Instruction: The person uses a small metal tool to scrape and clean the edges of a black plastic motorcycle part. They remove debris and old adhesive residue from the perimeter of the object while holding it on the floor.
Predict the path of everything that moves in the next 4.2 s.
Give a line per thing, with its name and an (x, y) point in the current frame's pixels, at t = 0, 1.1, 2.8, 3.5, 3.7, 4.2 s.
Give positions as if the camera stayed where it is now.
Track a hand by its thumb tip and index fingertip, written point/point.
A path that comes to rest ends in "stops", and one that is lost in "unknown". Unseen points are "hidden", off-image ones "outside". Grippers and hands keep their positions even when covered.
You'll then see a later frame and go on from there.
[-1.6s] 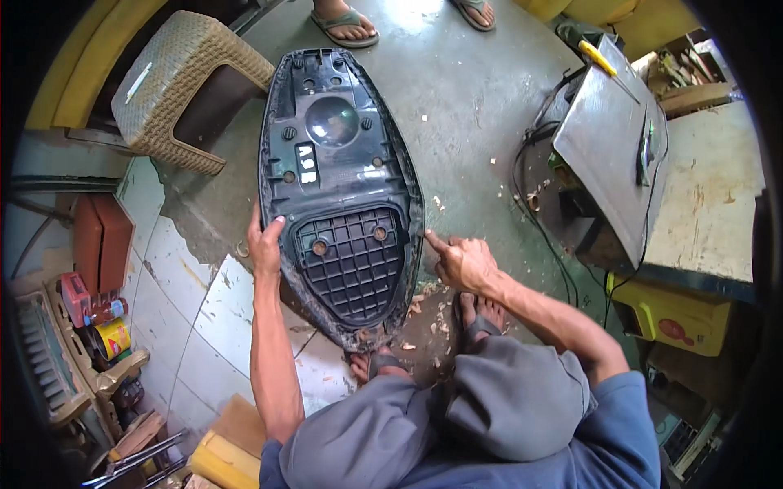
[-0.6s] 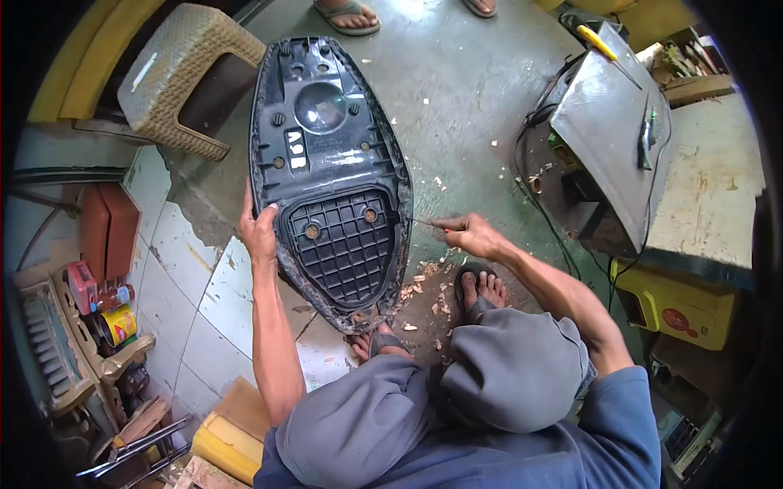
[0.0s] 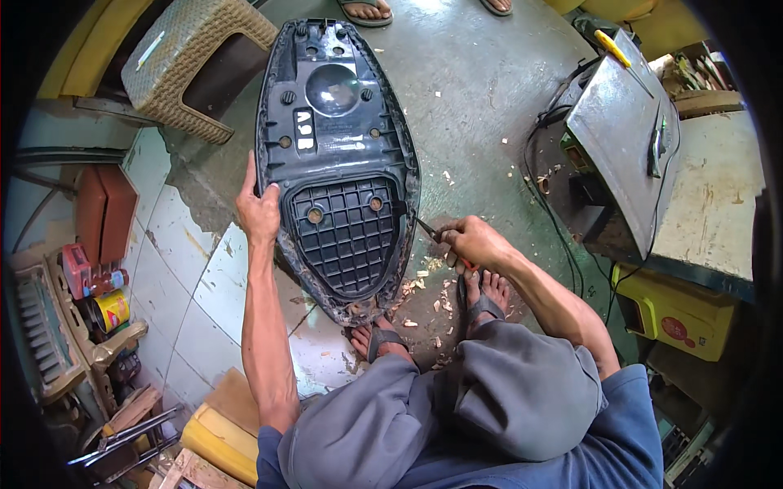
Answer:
left hand: (272, 188)/(254, 153) (274, 189)/(258, 155) (281, 198)/(267, 177) (283, 202)/(270, 185) (279, 194)/(265, 178) (281, 198)/(261, 174)

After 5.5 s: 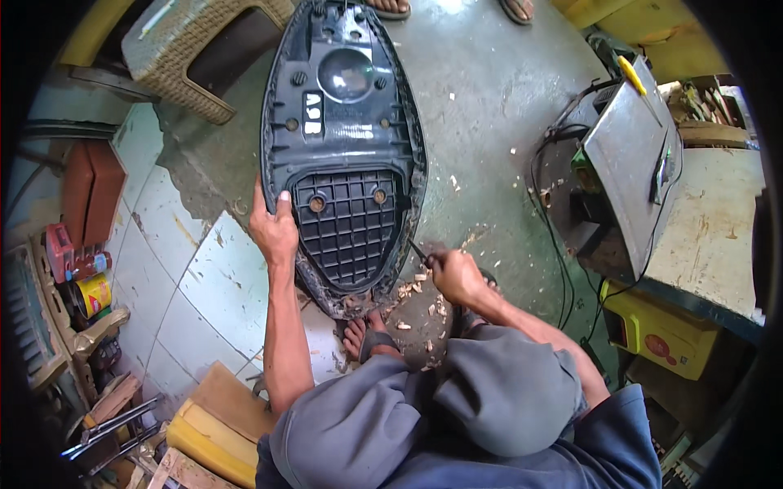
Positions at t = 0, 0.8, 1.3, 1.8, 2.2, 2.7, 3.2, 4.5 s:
small metal scraping tool: (425, 258) (422, 263) (424, 264) (419, 258) (423, 270) (419, 270) (417, 280) (415, 281)
right hand: (434, 258)/(431, 256) (432, 266)/(430, 274) (440, 268)/(434, 271) (430, 267)/(427, 261) (432, 267)/(429, 272) (430, 279)/(424, 271) (426, 276)/(425, 288) (423, 284)/(425, 290)

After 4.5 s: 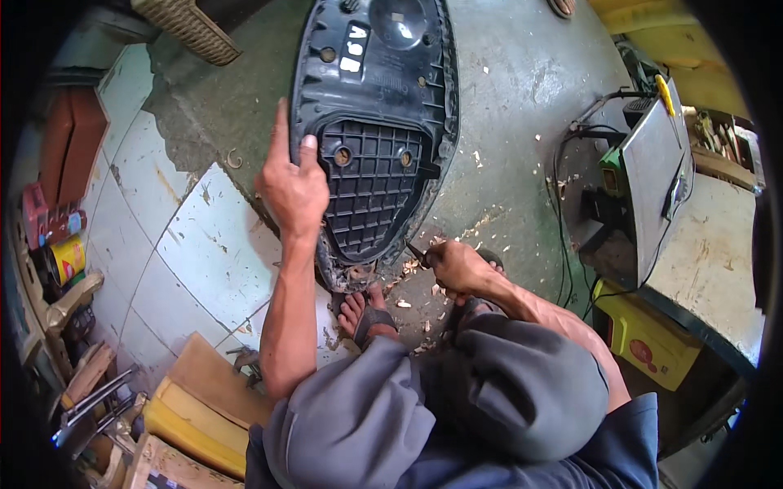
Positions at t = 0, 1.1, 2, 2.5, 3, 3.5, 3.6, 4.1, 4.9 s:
small metal scraping tool: (423, 258) (416, 262) (409, 270) (409, 284) (400, 276) (408, 278) (413, 273) (412, 270) (484, 229)
left hand: (311, 142)/(286, 107) (292, 133)/(274, 104) (290, 128)/(278, 107) (317, 164)/(294, 139) (312, 169)/(291, 156) (307, 161)/(277, 145) (308, 160)/(275, 143) (306, 156)/(278, 145) (393, 266)/(378, 247)
right hand: (433, 262)/(432, 269) (436, 273)/(428, 264) (424, 278)/(419, 275) (428, 283)/(421, 289) (414, 288)/(412, 292) (420, 281)/(413, 274) (429, 279)/(421, 279) (427, 276)/(417, 268) (487, 241)/(488, 236)

